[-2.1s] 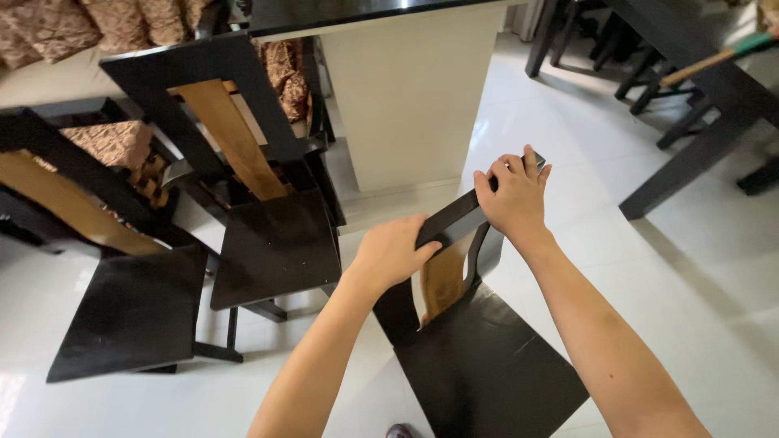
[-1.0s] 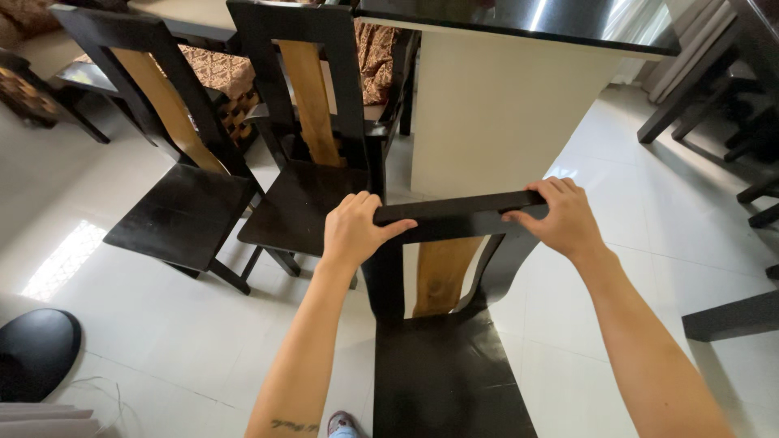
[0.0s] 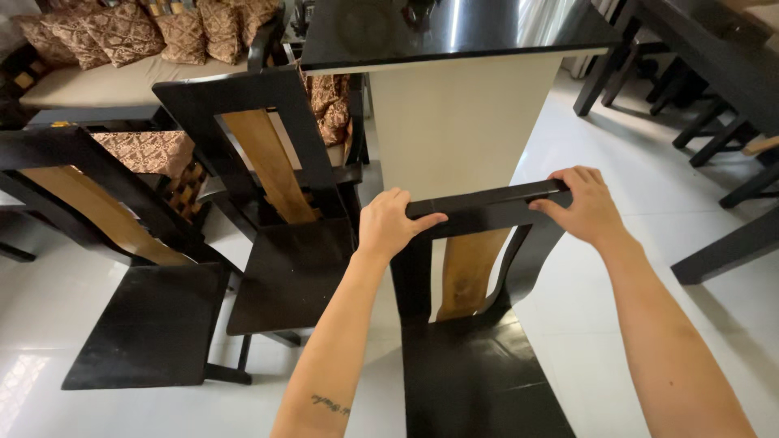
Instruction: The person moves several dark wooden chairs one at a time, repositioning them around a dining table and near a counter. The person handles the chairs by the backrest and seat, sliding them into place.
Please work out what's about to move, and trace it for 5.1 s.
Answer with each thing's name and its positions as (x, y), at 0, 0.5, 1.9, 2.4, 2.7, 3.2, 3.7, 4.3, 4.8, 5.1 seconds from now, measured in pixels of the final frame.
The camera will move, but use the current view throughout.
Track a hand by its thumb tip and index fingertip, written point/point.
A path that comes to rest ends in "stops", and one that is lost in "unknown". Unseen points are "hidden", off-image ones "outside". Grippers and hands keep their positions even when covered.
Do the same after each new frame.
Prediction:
dark wooden chair with tan back slat: (465, 307) (461, 291) (510, 241) (494, 217) (484, 209) (480, 202) (484, 192) (478, 186) (468, 177) (464, 173)
left hand: (444, 217)/(403, 212) (443, 201)/(403, 198) (468, 169)/(434, 167) (453, 140)/(419, 136) (445, 125)/(410, 119) (439, 118)/(404, 109) (439, 111)/(404, 106) (436, 109)/(401, 103) (431, 108)/(398, 100) (428, 107)/(395, 100)
right hand: (532, 207)/(551, 181) (529, 196)/(548, 171) (548, 161)/(565, 141) (529, 135)/(545, 112) (515, 119)/(533, 98) (510, 114)/(529, 92) (506, 108)/(527, 84) (503, 106)/(526, 83) (500, 106)/(523, 81) (497, 104)/(519, 81)

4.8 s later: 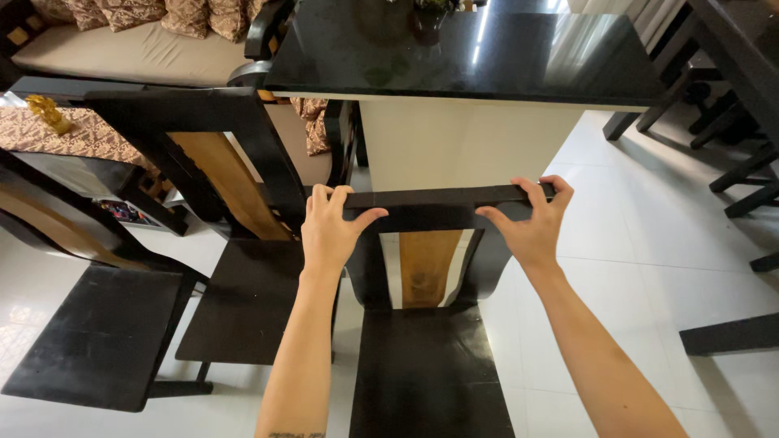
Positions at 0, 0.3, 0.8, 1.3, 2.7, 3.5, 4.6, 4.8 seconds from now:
dark wooden chair with tan back slat: (422, 302) (422, 298) (416, 288) (410, 269) (406, 260) (420, 253) stops
left hand: (385, 210)/(348, 192) (382, 208)/(345, 189) (374, 194)/(337, 177) (364, 168)/(331, 154) (359, 153)/(325, 109) (381, 175)/(342, 143) (694, 242)/(681, 213) (736, 247)/(724, 223)
right hand: (479, 211)/(514, 184) (477, 207)/(509, 182) (468, 191)/(499, 166) (455, 167)/(487, 144) (464, 164)/(489, 129) (501, 192)/(497, 184) outside outside

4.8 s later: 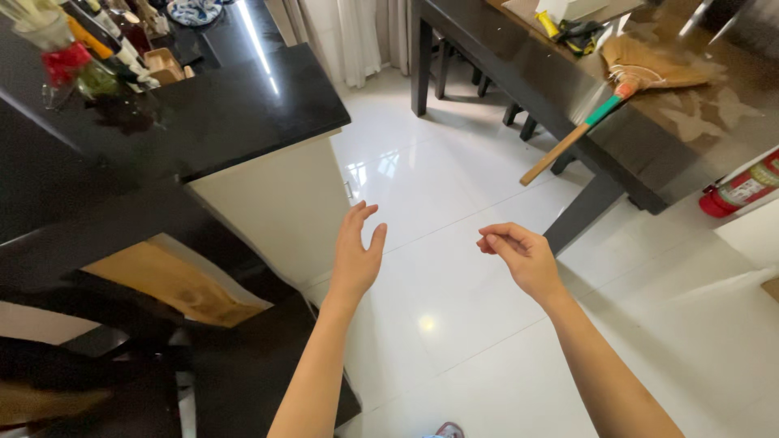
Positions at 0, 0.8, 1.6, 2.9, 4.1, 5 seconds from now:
dark glass-topped dining table: (609, 61) (609, 61) (609, 61) (609, 61) (609, 61) (646, 59)
left hand: (383, 227)/(376, 207) (492, 181)/(485, 165) (515, 99)/(513, 93) (638, 125)/(633, 129) (648, 112)/(642, 115) (665, 132)/(636, 125)
right hand: (491, 236)/(482, 234) (588, 217)/(577, 215) (587, 137)/(578, 136) (740, 142)/(729, 141) outside outside/(776, 151)

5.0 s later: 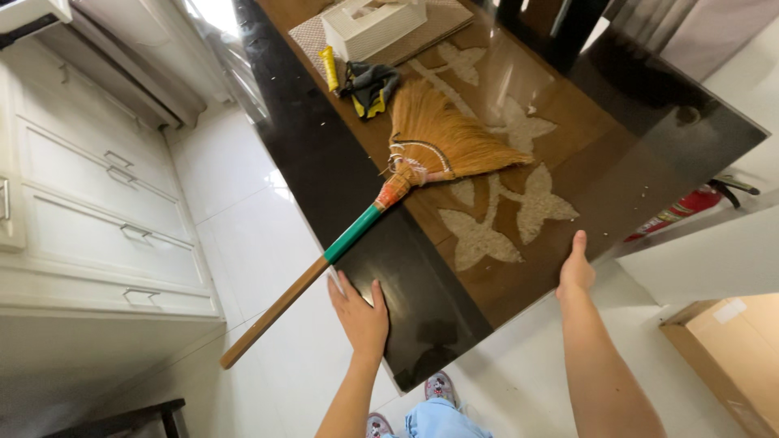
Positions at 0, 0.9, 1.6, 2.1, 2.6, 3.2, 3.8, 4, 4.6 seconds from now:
left hand: (376, 283)/(339, 272) (375, 284)/(333, 272) (373, 283)/(333, 271) (371, 286)/(331, 272) (365, 284)/(324, 270) (357, 283)/(319, 264) (360, 284)/(322, 267) (359, 285)/(318, 269) (357, 296)/(323, 286)
right hand: (581, 231)/(570, 257) (577, 229)/(569, 258) (577, 230)/(564, 255) (576, 234)/(564, 262) (569, 241)/(555, 265) (561, 244)/(544, 267) (564, 248)/(548, 262) (557, 253)/(543, 269) (553, 286)/(542, 289)

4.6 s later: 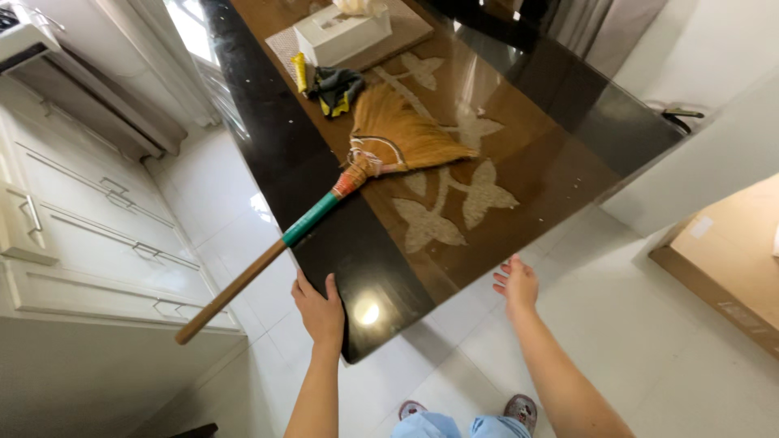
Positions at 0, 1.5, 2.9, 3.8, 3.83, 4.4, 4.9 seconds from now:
dark glass-topped dining table: (389, 109) (349, 116) (349, 116) (468, 58) (466, 60) (469, 46) (470, 55)
left hand: (331, 276)/(300, 270) (668, 251)/(665, 237) (648, 98)/(649, 88) (704, 86)/(684, 79) (708, 85)/(687, 78) (721, 89)/(684, 108) (718, 102)/(676, 111)
right hand: (515, 256)/(508, 261) outside (767, 161)/(752, 164) (659, 113)/(653, 118) (655, 116)/(651, 121) (638, 142)/(627, 135) (643, 142)/(633, 137)

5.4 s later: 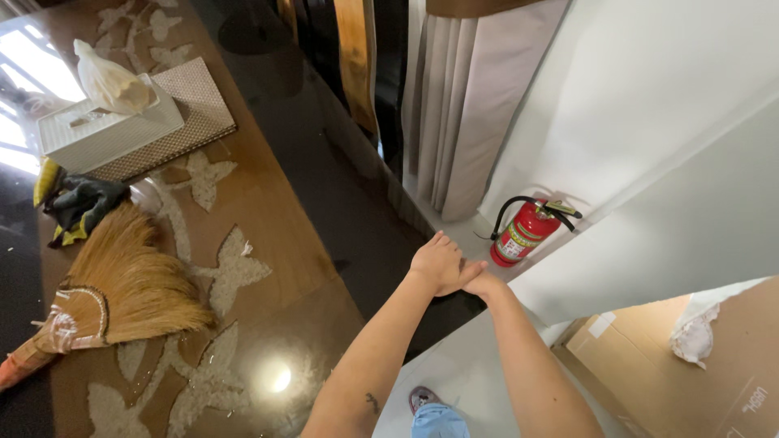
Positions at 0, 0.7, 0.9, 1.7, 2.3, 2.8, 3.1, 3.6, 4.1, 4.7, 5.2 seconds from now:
dark glass-topped dining table: (168, 195) (168, 201) (167, 204) (174, 211) (180, 216) (169, 215) (169, 215) (187, 213) (225, 206) (281, 186) (281, 186)
left hand: (484, 267)/(456, 261) (483, 271)/(454, 264) (483, 274)/(454, 266) (482, 289)/(454, 277) (482, 305)/(451, 293) (471, 311)/(442, 300) (468, 306)/(449, 295) (473, 303)/(457, 299) (485, 300)/(469, 295) (528, 241)/(513, 229) (571, 199)/(557, 191)
right hand: (441, 279)/(436, 271) (442, 282)/(438, 267) (441, 284)/(437, 267) (438, 297)/(434, 285) (434, 309)/(430, 295) (427, 320)/(424, 305) (433, 307)/(432, 300) (441, 306)/(442, 300) (446, 312)/(445, 295) (559, 257)/(553, 245) (611, 217)/(603, 209)

